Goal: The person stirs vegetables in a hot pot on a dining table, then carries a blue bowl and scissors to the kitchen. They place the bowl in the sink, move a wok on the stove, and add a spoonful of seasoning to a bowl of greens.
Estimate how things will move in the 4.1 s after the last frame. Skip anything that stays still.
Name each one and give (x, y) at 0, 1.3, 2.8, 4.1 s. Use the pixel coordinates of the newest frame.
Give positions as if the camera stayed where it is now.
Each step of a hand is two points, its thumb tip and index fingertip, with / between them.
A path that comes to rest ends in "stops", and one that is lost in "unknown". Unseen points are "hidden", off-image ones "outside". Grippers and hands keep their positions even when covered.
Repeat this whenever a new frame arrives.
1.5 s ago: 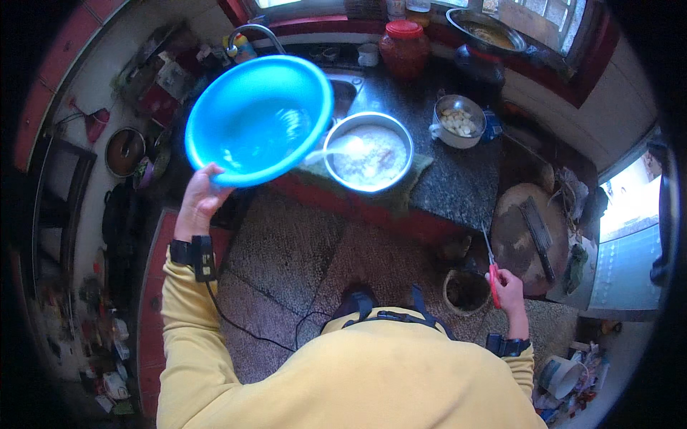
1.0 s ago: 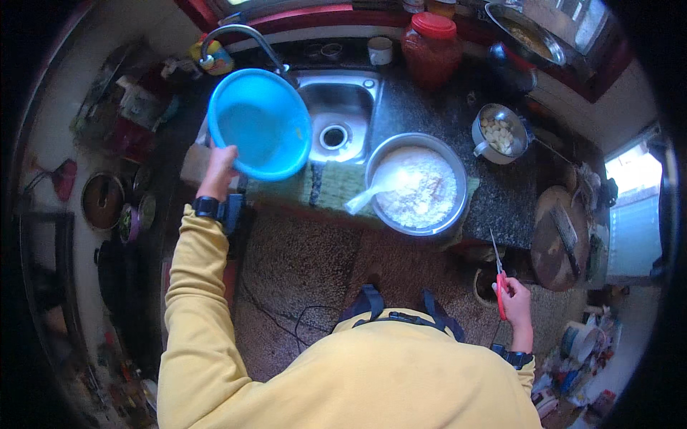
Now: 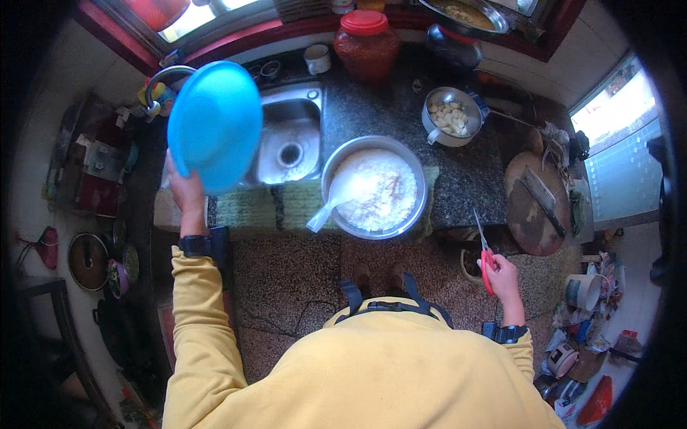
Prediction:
blue plastic basin: (215, 127) (253, 143) (365, 130) (365, 130)
red-handled scissors: (485, 253) (435, 199) (524, 231) (216, 286)
metal pot of rice: (374, 188) (374, 183) (479, 189) hidden
white rice paddle: (331, 204) (331, 204) (460, 187) (219, 384)
left hand: (191, 167)/(171, 150) (232, 191)/(231, 184) (446, 190)/(428, 201) (236, 389)/(247, 391)
right hand: (480, 264)/(488, 263) (410, 204)/(413, 200) (496, 228)/(497, 227) (237, 260)/(249, 250)

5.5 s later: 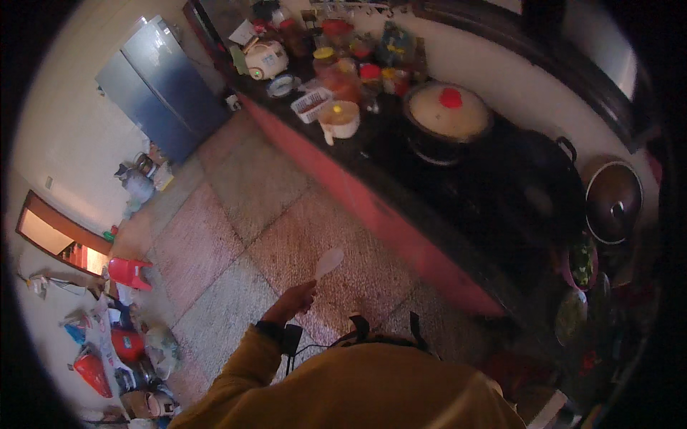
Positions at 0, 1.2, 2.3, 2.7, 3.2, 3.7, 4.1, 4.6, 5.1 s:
white rice paddle: (325, 267) (262, 92) (279, 88) stops
left hand: (311, 285)/(317, 291) (262, 109)/(262, 119) (273, 125)/(274, 115) (295, 203)/(302, 205) (299, 214)/(301, 214) (305, 249)/(307, 247) (301, 300)/(304, 297) (285, 315)/(287, 310) (283, 317)/(285, 314)
right hand: (521, 336)/(522, 331) (365, 190)/(367, 194) (348, 339)/(350, 340) (463, 230)/(470, 236) (476, 214)/(484, 218) (476, 219)/(489, 208) (477, 216)/(491, 206) (478, 212)/(491, 203) (481, 212)/(495, 205)

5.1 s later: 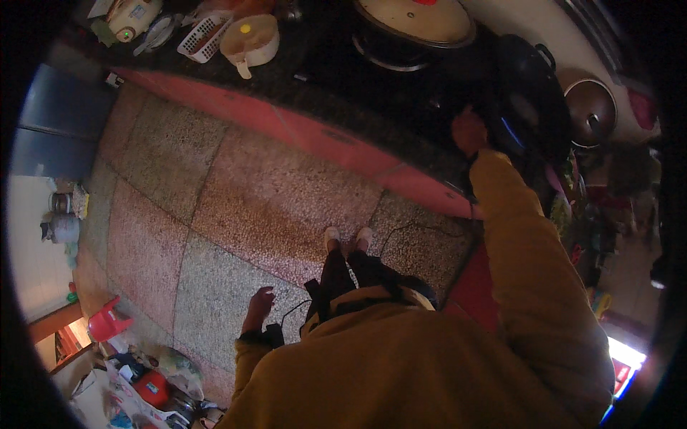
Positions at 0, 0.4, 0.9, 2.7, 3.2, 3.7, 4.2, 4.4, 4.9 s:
long-handled metal ladle: (524, 109) (524, 109) (524, 109) (524, 111) (534, 117) (535, 120) (511, 93) (525, 106) (528, 107)
left hand: (272, 296)/(271, 290) (270, 290)/(270, 283) (262, 273)/(262, 267) (506, 187)/(499, 174) (505, 187)/(499, 176) (474, 178)/(465, 176) (375, 208)/(372, 203) (358, 164)/(352, 154) (299, 41)/(295, 39)
right hand: (454, 118)/(468, 108) (454, 116)/(467, 110) (419, 171)/(424, 154) (576, 148)/(576, 146) (599, 155)/(597, 153) (591, 163)/(592, 156) (568, 151)/(569, 143) (581, 169)/(583, 159) (569, 204)/(568, 195)

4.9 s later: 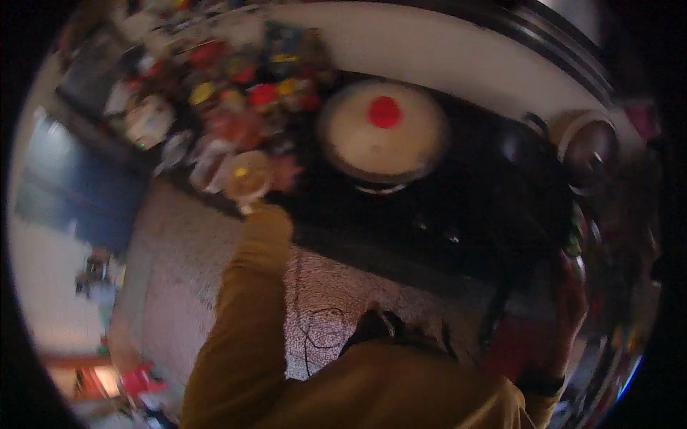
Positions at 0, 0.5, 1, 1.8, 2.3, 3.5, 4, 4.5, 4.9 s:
long-handled metal ladle: (530, 197) (533, 196) (536, 196) (540, 198) (543, 199) (570, 227) (580, 238) stops
steel oil pot with spout: (281, 147) (279, 148) (270, 143) (513, 275) (575, 288) (572, 284) (568, 282) (519, 234) (499, 160)
left hand: (297, 163)/(295, 159) (282, 158)/(284, 152) (268, 135)/(271, 131) (395, 267)/(398, 274) (477, 246)/(471, 262) (486, 237)/(474, 250) (497, 227)/(478, 240) (457, 179)/(435, 191) (454, 119)/(439, 127)
right hand: (562, 293)/(560, 285) (552, 272)/(550, 261) (532, 266)/(534, 261) (575, 328)/(574, 327) (549, 269)/(549, 271) (586, 292)/(590, 292) (590, 314)/(592, 315) (586, 323)/(587, 323) (584, 325)/(586, 324)

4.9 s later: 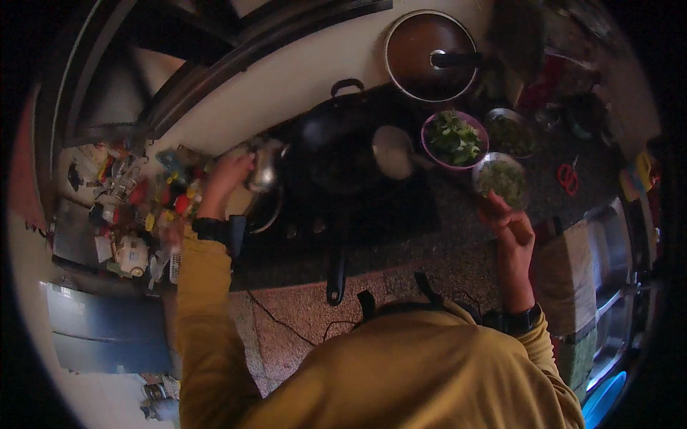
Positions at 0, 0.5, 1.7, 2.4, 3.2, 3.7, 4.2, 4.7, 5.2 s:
long-handled metal ladle: (403, 156) (430, 139) (400, 148) (412, 142) (327, 164) (324, 174) (334, 170) (344, 166) (367, 182)
steel oil pot with spout: (264, 166) (306, 131) (253, 183) (249, 160) (195, 245) (211, 237) (194, 239) stops
left hand: (251, 156)/(248, 168) (294, 119)/(290, 132) (243, 172)/(242, 184) (230, 186)/(242, 187) (204, 248)/(206, 242) (217, 237)/(218, 234) (211, 252)/(214, 253) (54, 178)/(68, 167) (74, 71)/(71, 37)
right hand: (498, 225)/(501, 222) (525, 240)/(529, 242) (508, 227)/(510, 225) (515, 217)/(519, 216) (396, 230)/(397, 229) (381, 256)/(380, 256) (401, 252)/(399, 245) (410, 215)/(405, 216) (437, 248)/(434, 247)

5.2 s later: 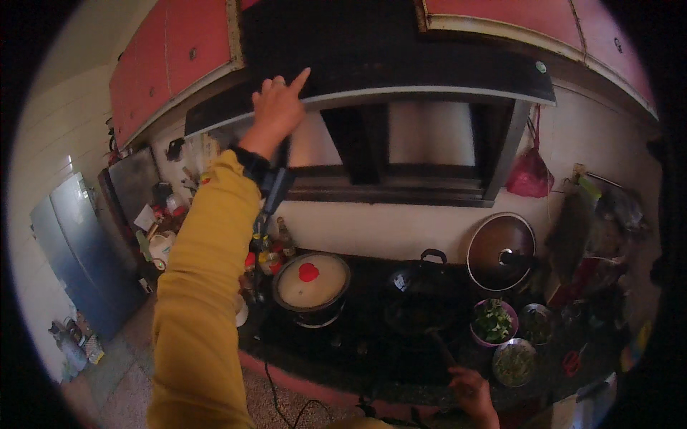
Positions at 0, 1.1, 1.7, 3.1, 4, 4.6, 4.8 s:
long-handled metal ladle: (427, 328) (424, 326) (425, 324) (426, 327) (425, 319) (417, 303) (415, 309)
left hand: (291, 102)/(306, 71) (303, 102)/(315, 70) (318, 99)/(331, 65) (305, 101)/(326, 65) (331, 197)/(356, 156) (310, 414)/(310, 387) (308, 423)/(305, 396)
right hand: (455, 389)/(455, 386) (450, 389)/(447, 383) (451, 390)/(448, 385) (449, 390)/(446, 386) (446, 381)/(443, 370) (448, 329)/(440, 320) (446, 329)/(437, 320)

